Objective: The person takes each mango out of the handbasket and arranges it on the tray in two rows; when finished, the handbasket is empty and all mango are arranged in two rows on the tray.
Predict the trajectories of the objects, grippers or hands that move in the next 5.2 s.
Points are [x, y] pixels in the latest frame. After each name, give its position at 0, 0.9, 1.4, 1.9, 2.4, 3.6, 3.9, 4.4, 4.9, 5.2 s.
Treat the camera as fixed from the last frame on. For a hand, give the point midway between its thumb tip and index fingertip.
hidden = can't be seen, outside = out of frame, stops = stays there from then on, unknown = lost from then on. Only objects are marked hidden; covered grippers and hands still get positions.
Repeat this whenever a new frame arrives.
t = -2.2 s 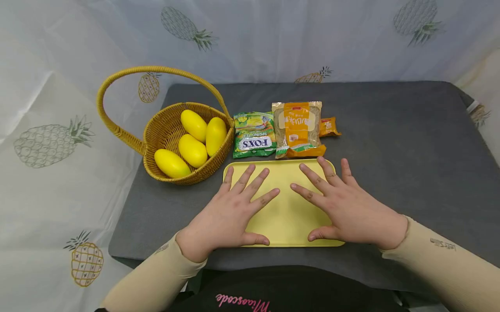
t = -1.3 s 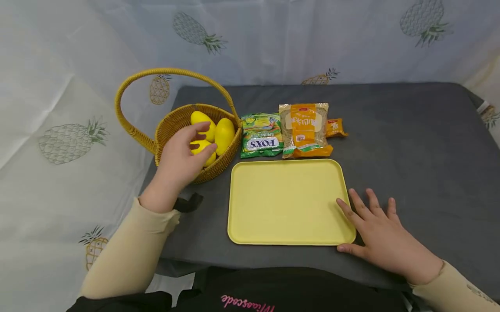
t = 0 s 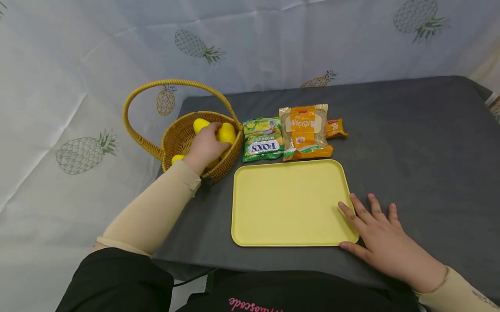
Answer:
yellow mango: [226, 139] [227, 130] [290, 165] [316, 181] [327, 180] [321, 179] stops
yellow mango: [203, 127] [203, 127] [203, 127] [203, 127] [203, 127] [203, 127] [203, 127] [203, 127] [210, 135] [210, 136]
left hand: [224, 133] [222, 127] [284, 159] [313, 173] [323, 171] [295, 166] [256, 137] [204, 97] [207, 112] [209, 120]

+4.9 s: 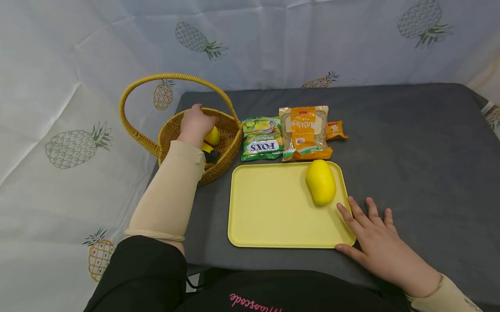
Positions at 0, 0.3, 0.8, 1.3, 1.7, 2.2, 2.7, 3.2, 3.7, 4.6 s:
yellow mango: [209, 133] [210, 134] [209, 134] [207, 121] [218, 127] [264, 161] [288, 183] stops
left hand: [207, 109] [209, 117] [207, 119] [205, 109] [215, 120] [262, 162] [288, 180] [286, 178] [282, 178] [207, 130]

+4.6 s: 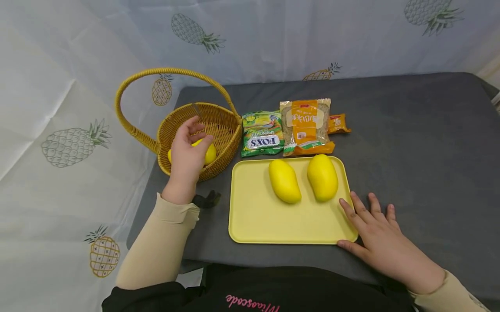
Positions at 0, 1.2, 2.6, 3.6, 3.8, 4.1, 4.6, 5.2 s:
yellow mango: [205, 151] [206, 147] [218, 135] [253, 178] [254, 179] [252, 190] [251, 209] [252, 212]
left hand: [205, 126] [204, 135] [216, 134] [255, 178] [255, 178] [254, 190] [253, 211] [249, 210]

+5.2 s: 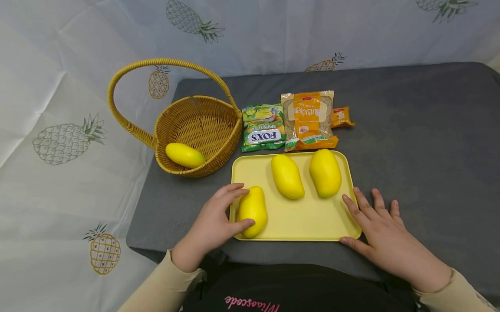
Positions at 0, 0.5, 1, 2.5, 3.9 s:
yellow mango: [184, 155] [184, 155] [187, 155] [188, 132] [309, 225]
left hand: [249, 208] [190, 155] [180, 140] [185, 131] [310, 224]

